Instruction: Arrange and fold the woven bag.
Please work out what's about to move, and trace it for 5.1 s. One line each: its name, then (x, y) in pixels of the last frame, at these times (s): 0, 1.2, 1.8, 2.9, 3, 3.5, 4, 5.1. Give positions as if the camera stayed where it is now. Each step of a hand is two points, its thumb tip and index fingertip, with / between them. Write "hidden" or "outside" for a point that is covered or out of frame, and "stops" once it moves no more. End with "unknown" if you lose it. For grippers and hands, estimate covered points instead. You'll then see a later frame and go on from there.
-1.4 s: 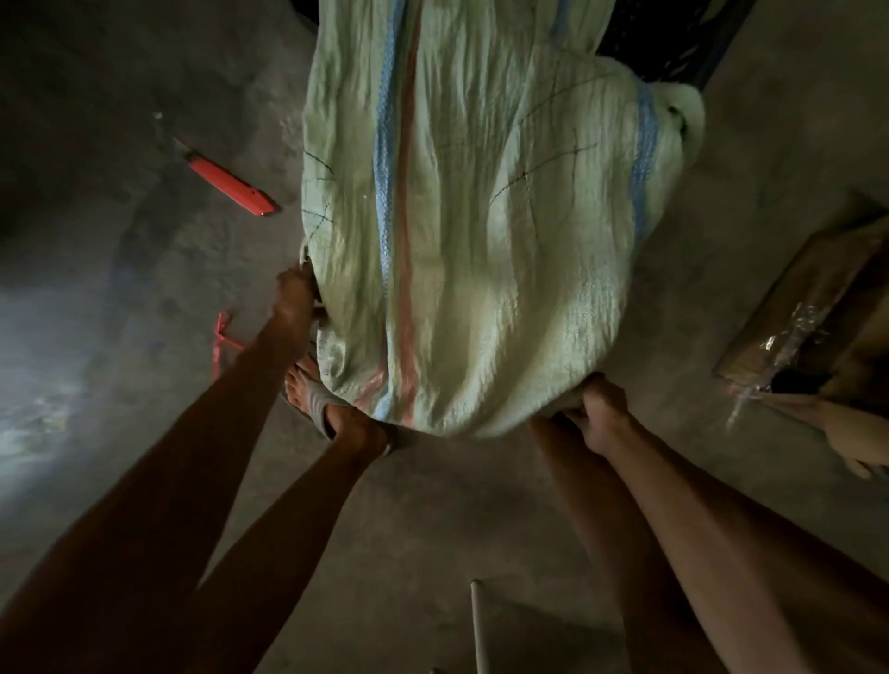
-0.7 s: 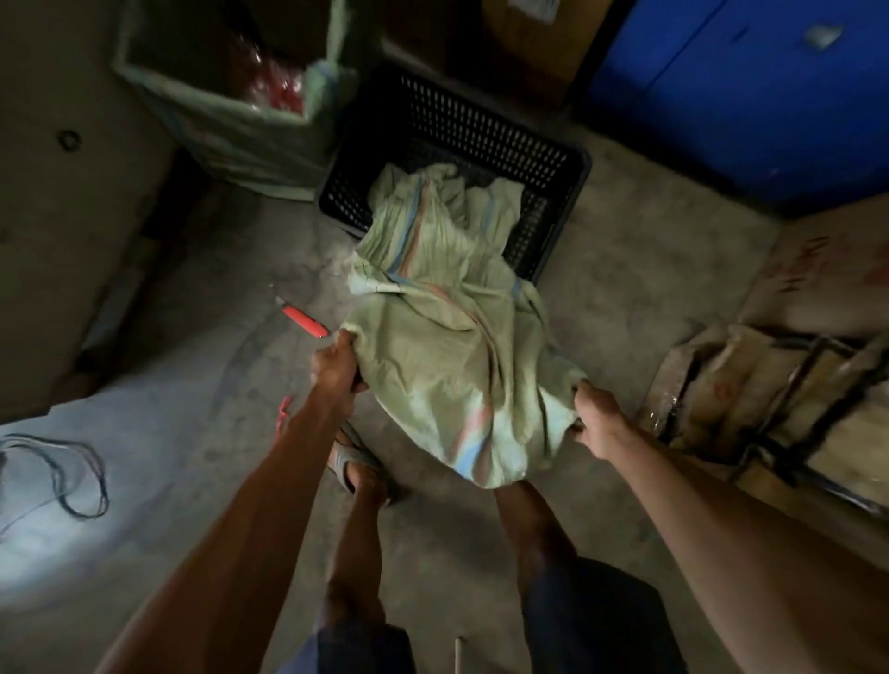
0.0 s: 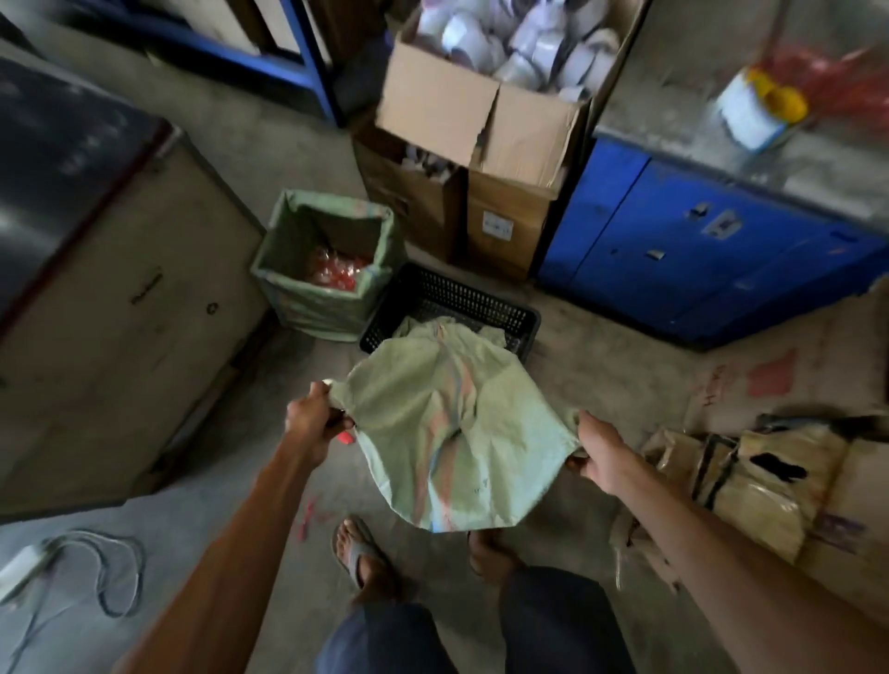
green woven bag with stripes: (451, 424) (453, 336) (455, 336) (497, 288) (485, 286) (528, 230) (572, 315) (689, 42)
left hand: (326, 384)/(342, 395) (161, 81)/(206, 111) (195, 38)/(246, 90) (390, 74)/(301, 58) (387, 60)/(296, 43) (322, 19)/outside (552, 51)/(500, 1) (620, 386)/(533, 182)
right hand: (573, 413)/(557, 424) (654, 73)/(657, 100) (592, 77)/(590, 104) (624, 248)/outside (568, 409)/outside (768, 10)/outside outside outside

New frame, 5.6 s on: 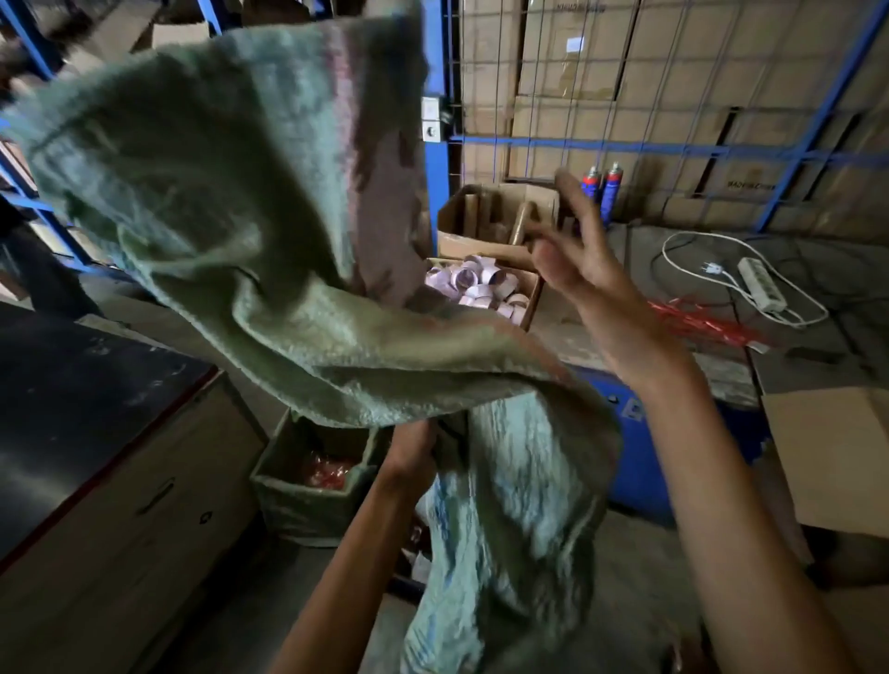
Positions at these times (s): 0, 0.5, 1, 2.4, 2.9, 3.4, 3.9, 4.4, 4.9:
green woven bag with stripes: (403, 347) (441, 358) (513, 426) (436, 405) (470, 387) (287, 426) (73, 590) (46, 648) (154, 501)
left hand: (454, 398)/(458, 422) (466, 322)/(487, 318) (475, 455)/(461, 474) unknown
right hand: (530, 254)/(551, 179) (464, 452)/(496, 356) (540, 383)/(552, 311) (445, 507)/(492, 311) (510, 414)/(512, 302) (297, 349)/(309, 303) (101, 551)/(159, 453) (25, 642)/(85, 562) (153, 486)/(185, 450)

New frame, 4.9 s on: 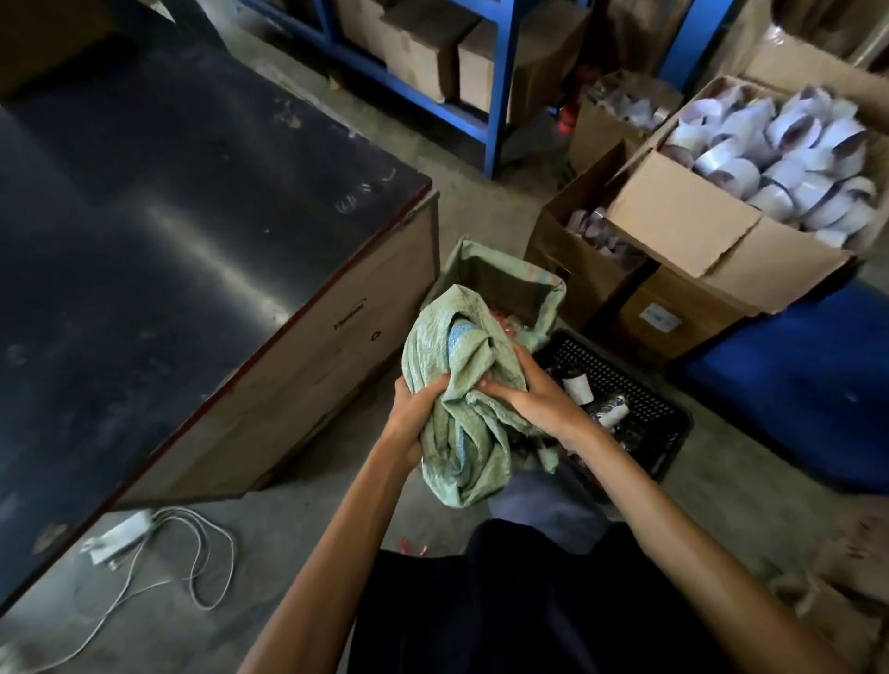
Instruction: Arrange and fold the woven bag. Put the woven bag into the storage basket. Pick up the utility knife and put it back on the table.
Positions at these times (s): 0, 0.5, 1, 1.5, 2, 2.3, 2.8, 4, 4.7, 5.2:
green woven bag with stripes: (463, 393) (481, 340) (497, 301) (481, 313) (482, 308) stops
red utility knife: (443, 472) (443, 472) (443, 472) (443, 472) (443, 472) (443, 472) (443, 472) (407, 464) (209, 440) (101, 324)
left hand: (458, 372)/(432, 372) (478, 299)/(453, 312) (491, 269)/(471, 282) (484, 301)/(458, 296) (477, 300)/(455, 287) (448, 356)/(425, 345) (406, 511)/(384, 500) (392, 515)/(362, 506) (160, 550)/(72, 541) outside
right hand: (473, 382)/(489, 333) (491, 286)/(500, 270) (497, 258)/(509, 251) (484, 302)/(498, 286) (489, 311)/(503, 297) (469, 357)/(472, 341) (441, 476)/(444, 462) (410, 476)/(415, 461) (216, 464)/(230, 434) (88, 341)/(116, 313)

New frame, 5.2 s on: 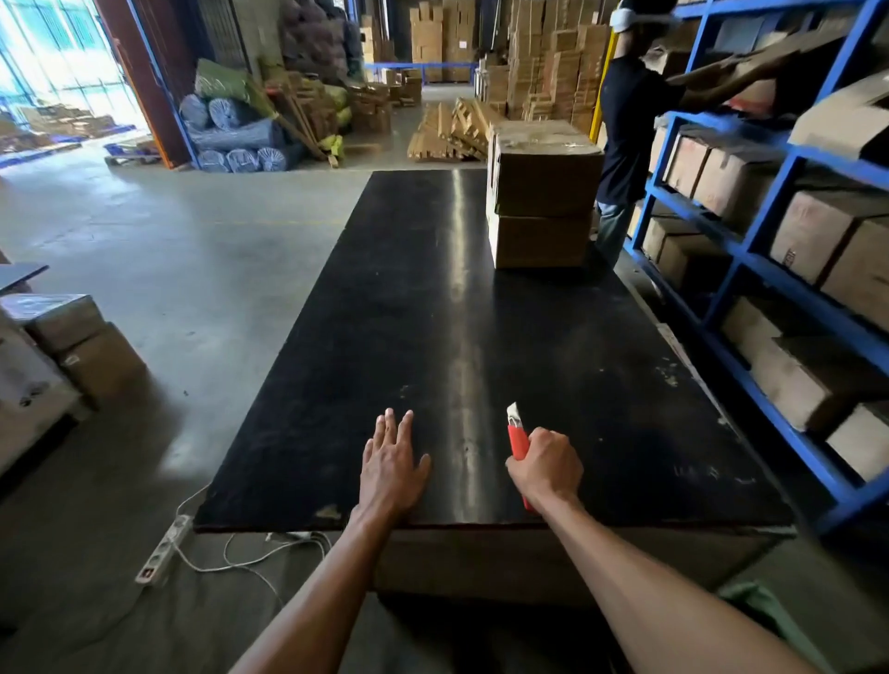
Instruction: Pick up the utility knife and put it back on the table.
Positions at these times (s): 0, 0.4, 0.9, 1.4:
red utility knife: (520, 447) (518, 424) (505, 444) (508, 447)
left hand: (427, 449)/(404, 404) (450, 439)/(430, 406) (452, 460)/(434, 428) (446, 469)/(431, 437)
right hand: (506, 451)/(529, 447) (509, 425)/(525, 427) (499, 442)/(512, 444) (499, 449)/(517, 445)

